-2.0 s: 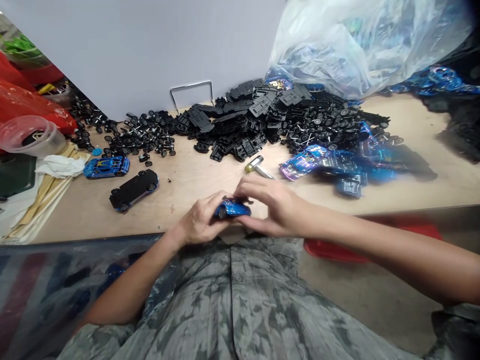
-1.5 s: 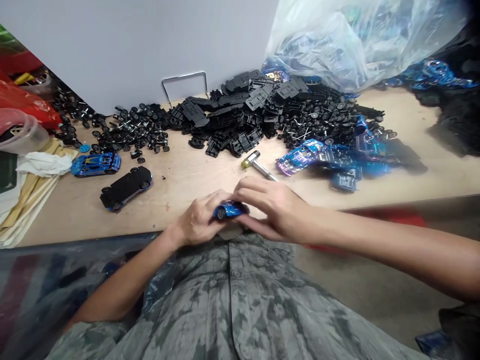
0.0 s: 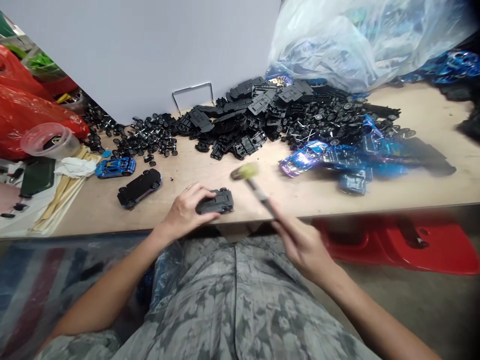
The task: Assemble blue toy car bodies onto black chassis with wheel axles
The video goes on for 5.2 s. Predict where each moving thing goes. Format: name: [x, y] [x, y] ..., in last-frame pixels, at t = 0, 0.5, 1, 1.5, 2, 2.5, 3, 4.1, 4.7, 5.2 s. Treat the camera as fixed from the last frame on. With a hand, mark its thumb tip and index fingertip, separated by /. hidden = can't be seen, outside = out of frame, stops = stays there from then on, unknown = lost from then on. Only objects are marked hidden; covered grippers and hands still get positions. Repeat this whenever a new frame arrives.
blue toy car with black chassis: [215, 202] [216, 203] [217, 201] [222, 204] [224, 209] [224, 213] [227, 209] [221, 207] [228, 206] [223, 205]
small yellow-tipped mallet with black handle: [268, 204] [264, 219] [281, 184] [278, 186] stops
left hand: [219, 214]/[215, 199] [220, 215]/[215, 199] [221, 209]/[217, 198] [221, 212]/[224, 194] [217, 214]/[228, 199] [220, 219]/[227, 204] [221, 214]/[233, 202] [230, 213]/[231, 201] [225, 211]/[232, 206] [224, 211]/[225, 202]
right hand: [275, 228]/[270, 203] [278, 236]/[265, 211] [253, 205]/[248, 179] [233, 209]/[232, 197] [236, 214]/[227, 200] [237, 218]/[226, 206] [234, 214]/[231, 209] [234, 206]/[242, 212] [239, 212]/[228, 205] [277, 194]/[278, 188]

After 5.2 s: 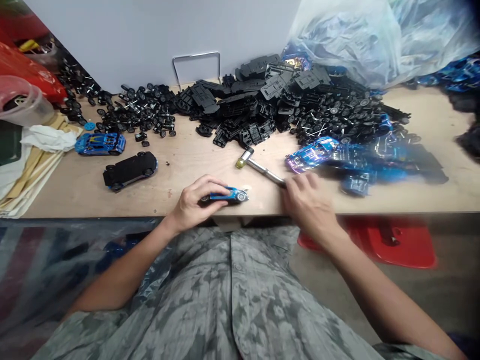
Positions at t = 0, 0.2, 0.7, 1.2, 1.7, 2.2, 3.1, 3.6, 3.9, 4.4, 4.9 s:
blue toy car with black chassis: [225, 197] [222, 195] [221, 196] [223, 198] [227, 196] [227, 196] [230, 203] [232, 202] [233, 188] [229, 184] [229, 177]
small yellow-tipped mallet with black handle: [282, 183] [287, 189] [295, 229] [289, 192] stops
left hand: [225, 204]/[228, 195] [226, 201]/[222, 190] [226, 203]/[221, 192] [226, 202]/[223, 192] [231, 201]/[234, 193] [232, 202]/[234, 195] [232, 181]/[236, 189] [238, 202]/[235, 200] [218, 175]/[219, 167] [234, 192]/[232, 175] [229, 186]/[224, 170]
right hand: [281, 189]/[281, 183] [288, 195]/[286, 192] [297, 242]/[297, 221] [298, 201]/[290, 184] [237, 199]/[229, 189] [240, 201]/[232, 189] [250, 214]/[241, 190] [240, 209]/[240, 197] [242, 205]/[242, 189] [241, 181]/[239, 172] [245, 186]/[241, 171]

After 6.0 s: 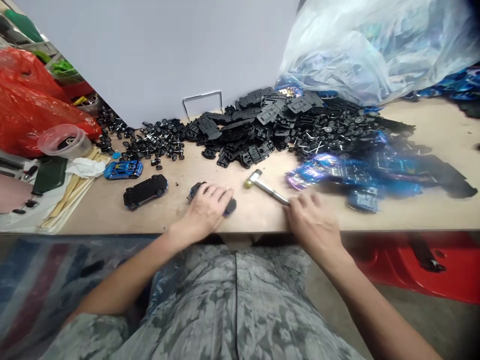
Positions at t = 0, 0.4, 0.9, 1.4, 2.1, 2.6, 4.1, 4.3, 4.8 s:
blue toy car with black chassis: [213, 198] [212, 203] [212, 203] [222, 207] [234, 206] [233, 208] [236, 214] [236, 213] [229, 204]
small yellow-tipped mallet with black handle: [288, 204] [272, 228] [258, 234] [284, 192] [286, 201] stops
left hand: [222, 208]/[229, 192] [220, 218]/[216, 191] [222, 220]/[216, 195] [230, 228]/[228, 195] [236, 211]/[236, 200] [238, 214]/[237, 203] [238, 216]/[243, 214] [237, 216]/[241, 215] [238, 212]/[234, 211]
right hand: [288, 205]/[292, 208] [281, 238]/[269, 225] [262, 239]/[252, 218] [281, 199]/[275, 182] [246, 212]/[243, 203] [243, 211]/[236, 204] [243, 217]/[238, 209] [243, 216]/[239, 209] [237, 205]/[230, 197]

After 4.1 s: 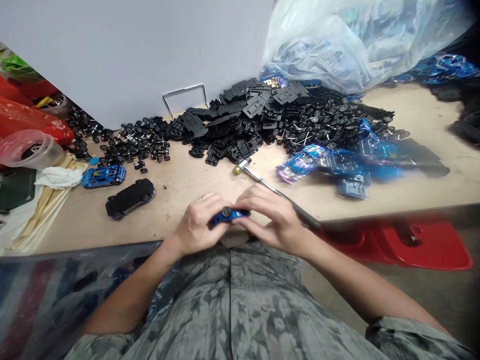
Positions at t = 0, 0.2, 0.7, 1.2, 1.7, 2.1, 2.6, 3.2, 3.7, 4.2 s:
blue toy car with black chassis: [228, 215] [228, 214] [220, 205] [219, 199] [215, 208] [212, 206] [212, 207] [213, 206] [208, 206] [207, 207]
left hand: [230, 217]/[235, 214] [229, 216]/[234, 215] [230, 212]/[226, 212] [216, 181]/[230, 181] [211, 188]/[225, 195] [206, 186]/[218, 191] [209, 186]/[212, 194] [207, 185]/[210, 193] [202, 190]/[211, 194] [201, 190]/[207, 195]
right hand: [235, 219]/[230, 211] [235, 217]/[231, 210] [228, 206]/[220, 198] [235, 225]/[220, 219] [233, 240]/[219, 236] [231, 225]/[218, 222] [230, 211]/[221, 214] [227, 206]/[223, 210] [223, 216]/[217, 218] [226, 215]/[218, 217]

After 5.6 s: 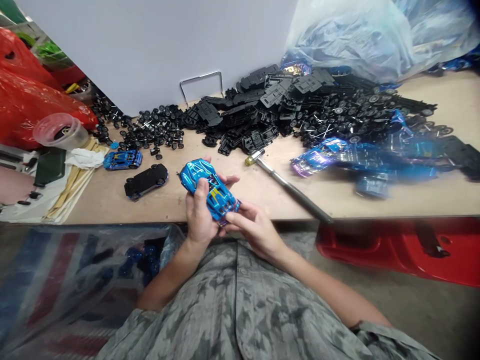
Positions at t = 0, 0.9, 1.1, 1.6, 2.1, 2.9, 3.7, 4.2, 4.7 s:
blue toy car with black chassis: [210, 190] [212, 195] [213, 196] [220, 197] [220, 200] [211, 198] [214, 202] [215, 194] [216, 195]
left hand: [205, 174]/[205, 162] [201, 170]/[216, 166] [201, 171]/[217, 169] [209, 171]/[222, 175] [214, 179]/[224, 181] [201, 177]/[216, 168] [192, 178]/[218, 176] [202, 179]/[214, 173] [204, 181]/[223, 179]
right hand: [226, 216]/[222, 211] [237, 221]/[227, 216] [231, 226]/[226, 223] [242, 212]/[236, 211] [239, 205]/[234, 211] [250, 223]/[246, 214] [241, 233]/[226, 224] [242, 212]/[234, 208] [240, 216]/[229, 210]

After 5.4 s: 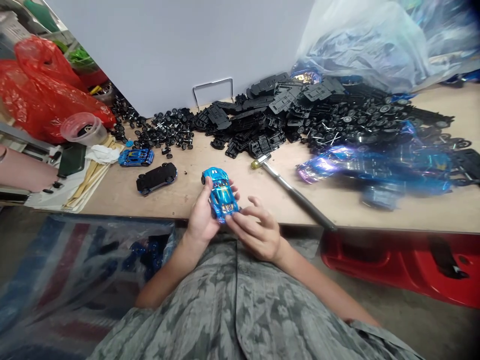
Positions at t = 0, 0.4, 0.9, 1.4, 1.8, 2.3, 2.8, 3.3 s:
left hand: [208, 177]/[229, 181] [207, 178]/[231, 181] [204, 176]/[228, 176] [206, 177]/[227, 176] [209, 176]/[231, 180] [206, 176]/[229, 176] [204, 177]/[228, 172] [208, 177]/[232, 171]

